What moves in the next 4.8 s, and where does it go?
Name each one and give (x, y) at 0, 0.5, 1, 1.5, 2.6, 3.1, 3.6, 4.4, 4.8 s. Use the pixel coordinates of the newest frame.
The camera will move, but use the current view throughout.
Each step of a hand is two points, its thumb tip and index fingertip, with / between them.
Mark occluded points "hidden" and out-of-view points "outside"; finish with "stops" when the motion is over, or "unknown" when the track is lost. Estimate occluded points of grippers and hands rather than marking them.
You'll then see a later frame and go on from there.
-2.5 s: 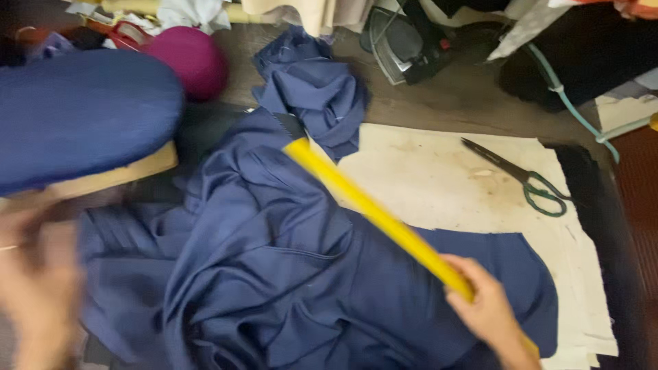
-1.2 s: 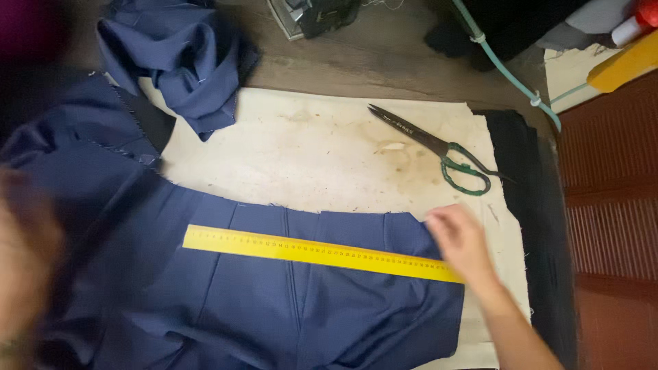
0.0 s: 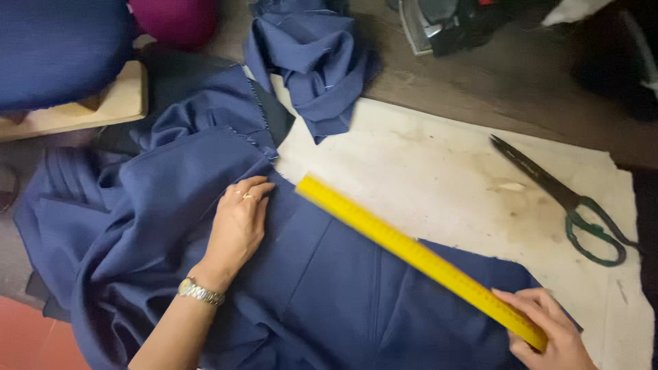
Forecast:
yellow ruler: (432, 267) (417, 277) (420, 276) (422, 276) (437, 285) (442, 278) (443, 271) (439, 279) (435, 285)
navy blue trousers: (262, 267) (258, 250) (258, 250) (258, 250) (258, 250) (258, 250) (258, 250) (258, 250) (253, 257)
left hand: (266, 199)/(274, 187) (283, 226)/(283, 200) (280, 226)/(292, 200) (281, 228)/(294, 199) (316, 225)/(296, 219) (329, 242)/(323, 214) (336, 260)/(344, 226) (328, 244)/(337, 222) (276, 197)/(272, 167)
right hand: (515, 334)/(497, 295) (481, 333)/(472, 290) (482, 334)/(473, 290) (480, 332)/(474, 289) (476, 321)/(462, 282) (479, 314)/(463, 277) (480, 304)/(466, 268) (476, 320)/(465, 278) (476, 326)/(477, 293)

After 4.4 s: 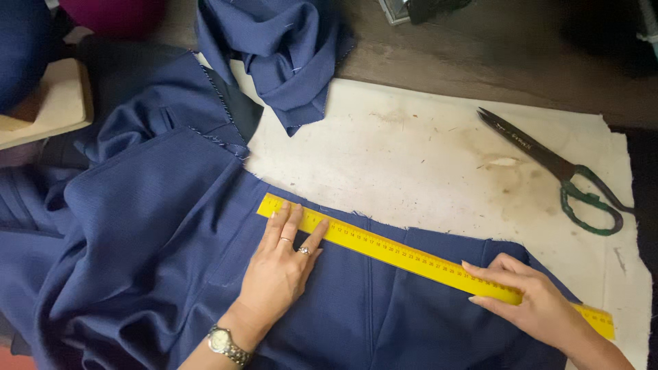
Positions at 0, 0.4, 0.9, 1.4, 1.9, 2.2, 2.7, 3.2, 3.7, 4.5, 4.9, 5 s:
yellow ruler: (437, 269) (433, 273) (430, 274) (434, 277) (431, 276) (429, 274) (425, 272) (420, 274) stops
navy blue trousers: (231, 267) (235, 273) (232, 280) (230, 285) (232, 285) (230, 283) (227, 281) (229, 286) (228, 283) stops
left hand: (317, 247)/(324, 222) (256, 199)/(248, 167) (260, 196)/(276, 194) (269, 224)/(276, 215) (270, 218)/(280, 214) (270, 216)/(278, 213) (275, 213)/(276, 209) (276, 216)/(271, 215) (274, 212)/(269, 211) (278, 213)/(272, 213) (273, 219)/(267, 201) (285, 225)/(287, 189)
right hand: (477, 304)/(463, 263) (478, 310)/(476, 277) (480, 314)/(490, 293) (482, 313)/(493, 292) (479, 312)/(493, 292) (476, 311)/(488, 292) (434, 235)/(426, 225) (317, 226)/(301, 220) (328, 227)/(309, 222) (336, 242)/(311, 225) stops

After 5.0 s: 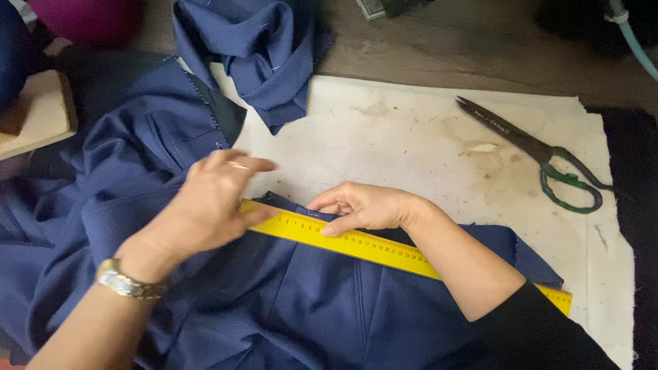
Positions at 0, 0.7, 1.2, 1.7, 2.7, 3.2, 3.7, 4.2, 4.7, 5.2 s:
yellow ruler: (405, 257) (396, 252) (396, 246) (396, 246) (398, 241) (399, 242) (401, 244) (395, 236) (384, 231) (372, 229)
navy blue trousers: (216, 272) (222, 269) (222, 258) (221, 259) (225, 258) (227, 245) (235, 251) (321, 272) (401, 283) (436, 284)
left hand: (273, 219)/(274, 184) (304, 232)/(305, 225) (305, 231)/(305, 227) (304, 229)/(305, 224) (308, 226)/(308, 222) (363, 233)/(369, 198) (402, 239)/(398, 223) (390, 229)/(387, 223) (382, 227)/(379, 223) (371, 224)/(366, 219)
right hand: (320, 234)/(297, 220) (360, 196)/(353, 211) (396, 206)/(387, 226) (400, 218)/(387, 226) (410, 236)/(393, 227) (409, 236)/(390, 228) (407, 240)/(399, 225) (495, 203)/(487, 225) (561, 197)/(543, 222) (567, 204)/(547, 222)

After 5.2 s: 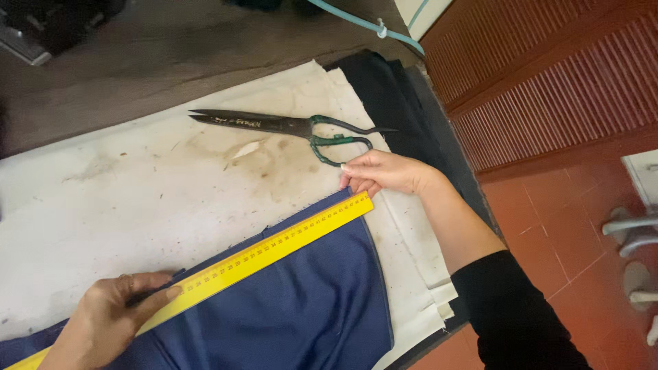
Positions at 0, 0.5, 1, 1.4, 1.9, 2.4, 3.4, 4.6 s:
yellow ruler: (185, 294) (176, 298) (173, 300) (172, 301) (185, 293) (185, 293) (189, 293) (194, 283)
navy blue trousers: (267, 313) (285, 300) (290, 296) (287, 296) (288, 295) (289, 295) (256, 314) (176, 354)
left hand: (174, 294)/(176, 285) (170, 295)/(171, 291) (167, 297)/(164, 290) (166, 301)/(164, 294) (165, 300)/(164, 291) (169, 299)/(164, 294) (175, 294)/(180, 291) (181, 285)/(189, 274)
right hand: (342, 170)/(341, 191) (346, 169)/(343, 189) (346, 174)/(342, 192) (346, 175)/(343, 191) (349, 180)/(339, 188) (349, 187)/(340, 188) stops

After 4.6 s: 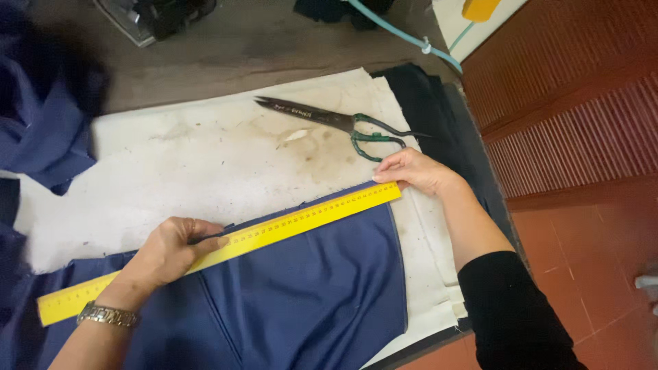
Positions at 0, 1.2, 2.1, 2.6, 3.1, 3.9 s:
navy blue trousers: (211, 303) (208, 319) (191, 317) (191, 314) (178, 319) (72, 349)

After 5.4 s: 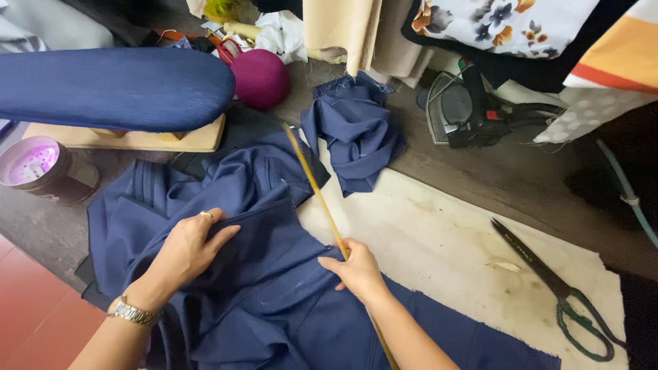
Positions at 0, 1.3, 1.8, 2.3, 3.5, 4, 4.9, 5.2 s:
yellow ruler: (343, 252) (326, 229) (559, 300) (409, 304) outside outside outside outside
navy blue trousers: (257, 272) (270, 328) (292, 316) (286, 329) (295, 337) (286, 337) stops
left hand: (237, 231)/(228, 226) outside (134, 326)/(128, 300) outside/(387, 359) outside (364, 369)/(379, 363) outside outside
right hand: (320, 261)/(336, 248) (324, 293)/(315, 269) (496, 342)/(499, 310) outside outside outside outside (514, 363)/(499, 354)

